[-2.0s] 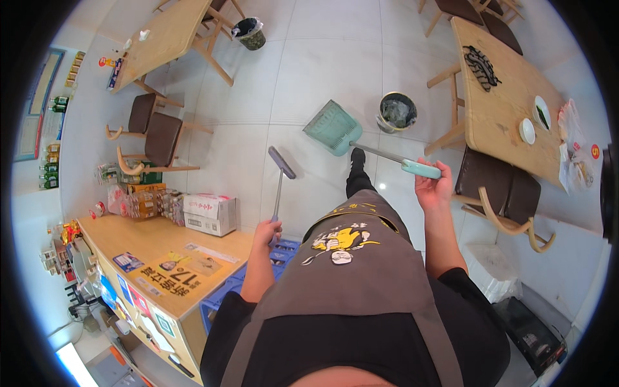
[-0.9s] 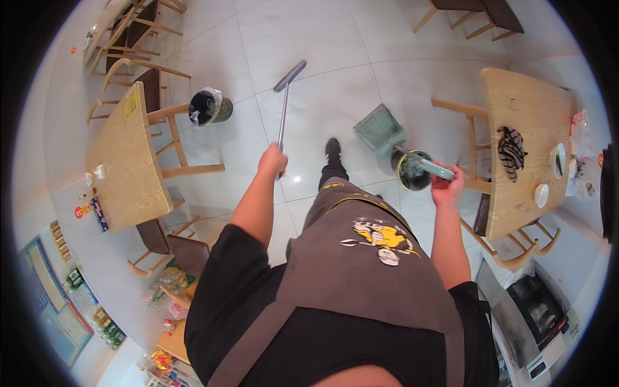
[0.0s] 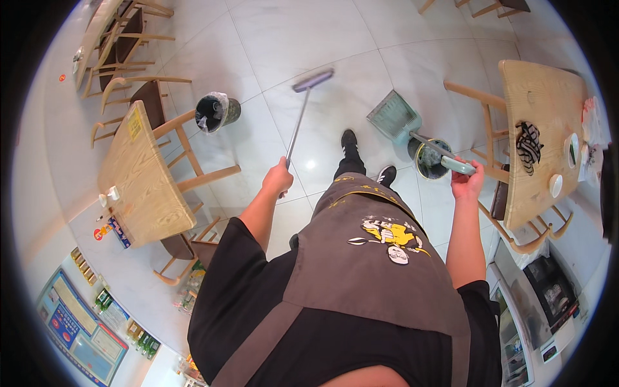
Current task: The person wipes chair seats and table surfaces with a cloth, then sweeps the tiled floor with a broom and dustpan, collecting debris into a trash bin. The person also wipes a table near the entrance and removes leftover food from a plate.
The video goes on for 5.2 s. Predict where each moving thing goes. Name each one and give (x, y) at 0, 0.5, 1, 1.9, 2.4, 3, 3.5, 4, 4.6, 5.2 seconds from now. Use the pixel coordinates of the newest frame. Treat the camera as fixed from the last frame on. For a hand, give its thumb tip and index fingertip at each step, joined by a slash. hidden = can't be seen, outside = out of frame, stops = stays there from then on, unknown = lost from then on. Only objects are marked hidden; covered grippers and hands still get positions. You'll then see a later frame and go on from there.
purple broom: (306, 99) (381, 132) (298, 86) (326, 137) (302, 201) (292, 181) (291, 180) (300, 197) (314, 212) (317, 232)
green long-handled dustpan: (395, 117) (399, 117) (401, 119) (416, 154) (468, 217) (440, 238) (441, 248) (439, 288) (392, 296) (397, 302)
left hand: (285, 176)/(285, 162) (334, 196)/(336, 176) (297, 142)/(297, 137) (302, 213)/(298, 191) (293, 229)/(290, 231) (261, 223)/(260, 220) (259, 214)/(258, 210) (266, 232)/(267, 227) (279, 245)/(281, 240) (292, 249)/(291, 249)
right hand: (473, 160)/(469, 161) (471, 157)/(465, 159) (469, 161)/(462, 161) (480, 231)/(476, 226) (453, 327)/(460, 319) (375, 304)/(386, 301) (364, 313)/(373, 312) (391, 347)/(399, 344) (375, 344)/(379, 343) (369, 352)/(373, 351)

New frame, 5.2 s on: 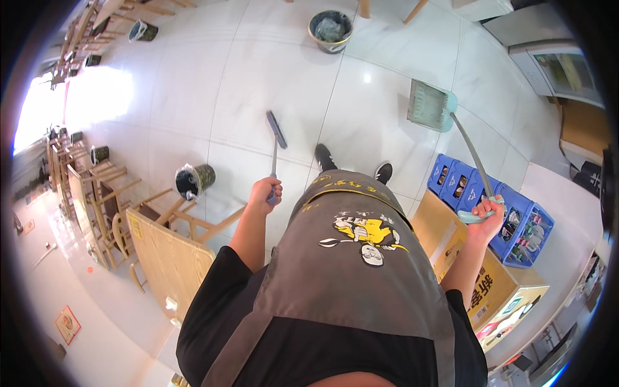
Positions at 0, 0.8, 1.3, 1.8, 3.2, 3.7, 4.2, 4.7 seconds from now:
purple broom: (276, 142) (485, 98) (547, 62) hidden hidden (596, 139) hidden hidden
green long-handled dustpan: (431, 106) (482, 118) (508, 100) (538, 93) (576, 111) (579, 137) (591, 137) (585, 112)
left hand: (277, 181)/(275, 181) (485, 108)/(486, 112) (563, 58)/(565, 76) unknown
right hand: (493, 201)/(497, 197) (540, 156)/(537, 149) (569, 111)/(570, 109) (580, 101)/(581, 97) unknown

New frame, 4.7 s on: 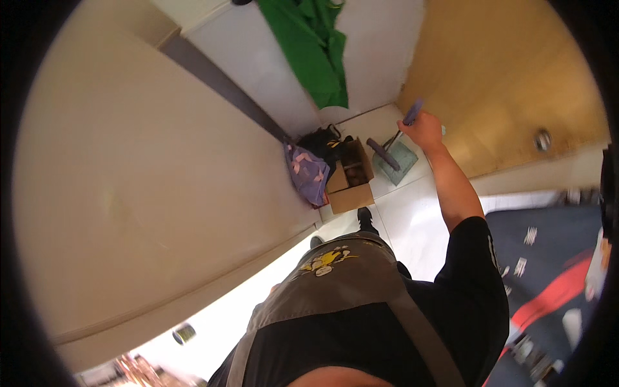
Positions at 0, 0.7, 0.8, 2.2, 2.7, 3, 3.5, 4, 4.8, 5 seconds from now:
green long-handled dustpan: (396, 162) (364, 147) (364, 147) hidden hidden hidden hidden hidden hidden hidden
left hand: (287, 283)/(286, 282) (332, 302)/(332, 304) (329, 301)/(330, 303) (301, 356)/(307, 354) (277, 359)/(278, 359) (210, 383)/(212, 381) (238, 377)/(240, 378) outside outside (192, 386)/(192, 386)
right hand: (400, 124)/(412, 122) (358, 62)/(364, 54) (361, 59)/(368, 53) (208, 299)/(211, 298) (204, 321)/(205, 317) (197, 321)/(199, 319) (175, 344)/(177, 343) (162, 342)/(163, 342) (140, 325)/(134, 317) (141, 326)/(138, 321)

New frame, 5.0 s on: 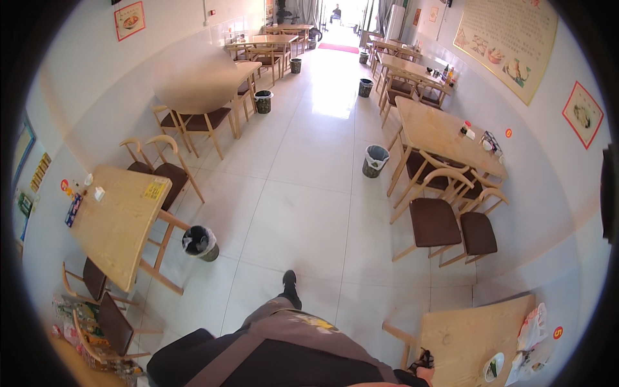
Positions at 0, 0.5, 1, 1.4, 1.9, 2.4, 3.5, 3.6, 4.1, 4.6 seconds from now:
dark striped cloth: (424, 362) (399, 247) (363, 150) (353, 115) (347, 83) (343, 63) (337, 43) (338, 44) (340, 38) (342, 33)
left hand: (217, 346)/(217, 343) (320, 159)/(321, 161) (255, 185)/(254, 189) (279, 157)/(276, 160) (298, 91)/(298, 94) (295, 92)/(294, 93) (303, 63)/(303, 64) (305, 61)/(305, 62) (312, 42)/(312, 43) (313, 48)/(313, 49)
right hand: (420, 364)/(430, 363) (365, 276)/(371, 276) (366, 164)/(368, 165) (358, 127)/(360, 127) (353, 120)/(357, 124) (345, 71)/(346, 71) (339, 48)/(340, 49) (339, 49)/(341, 50) (341, 57)/(343, 59) (343, 37)/(345, 38)

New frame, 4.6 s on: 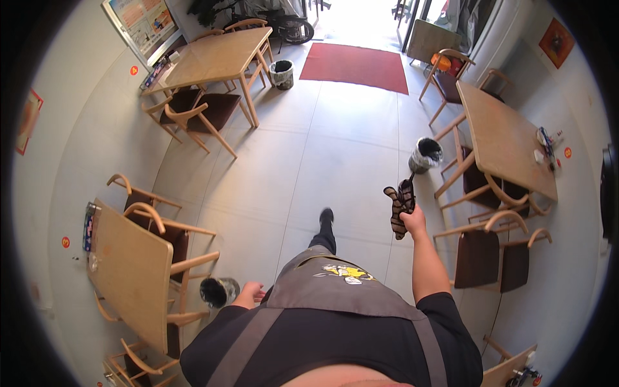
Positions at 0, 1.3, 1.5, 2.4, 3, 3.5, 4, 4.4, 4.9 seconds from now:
dark striped cloth: (401, 205) (423, 71) (429, 77) (455, 84) (457, 83) (463, 92) (441, 95) (454, 86) (436, 99)
wooden chair with brown seat: (448, 85) (448, 85) (448, 85) (448, 85) (448, 85) (448, 85) (448, 85) (448, 85) (461, 98)
left hand: (262, 285)/(263, 289) (338, 93)/(336, 97) (353, 64)/(350, 67) (445, 50)/(449, 48) (446, 55)/(452, 54) (448, 54)/(451, 54) (447, 54)/(451, 53) (444, 53)/(444, 51) (461, 66)/(460, 68)
right hand: (400, 216)/(404, 210) (424, 72)/(425, 73) (428, 75)/(430, 79) (451, 84)/(460, 86) (449, 79)/(454, 80) (457, 91)/(460, 89) (433, 90)/(439, 91) (451, 86)/(454, 84) (438, 98)/(436, 102)

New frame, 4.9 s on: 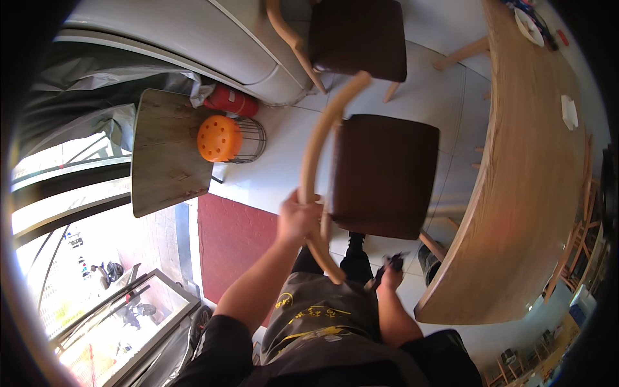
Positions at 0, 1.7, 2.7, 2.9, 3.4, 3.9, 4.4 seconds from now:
dark striped cloth: (389, 268) (398, 22) (334, 75) (371, 70) (468, 65) (527, 180) (535, 141)
wooden chair with brown seat: (377, 176) (398, 203) stops
wooden chair with brown seat: (355, 39) (355, 39) (364, 29) (366, 29) (411, 55) (448, 62) (448, 62)
white dish of garlic: (529, 26) (529, 26) (529, 26) (529, 26) (529, 26) (529, 26) (537, 41)
left hand: (319, 206)/(316, 196) (281, 30)/(279, 8) (284, 26)/(280, 6) (282, 23)/(269, 6) (350, 59)/(343, 55) (386, 53)/(371, 56) (518, 47)/(523, 47)
right hand: (385, 258)/(390, 261) (389, 26)/(398, 21) (321, 93)/(324, 78) (365, 85)/(365, 70) (474, 84)/(479, 68) (521, 188)/(533, 192) (524, 136)/(537, 138)

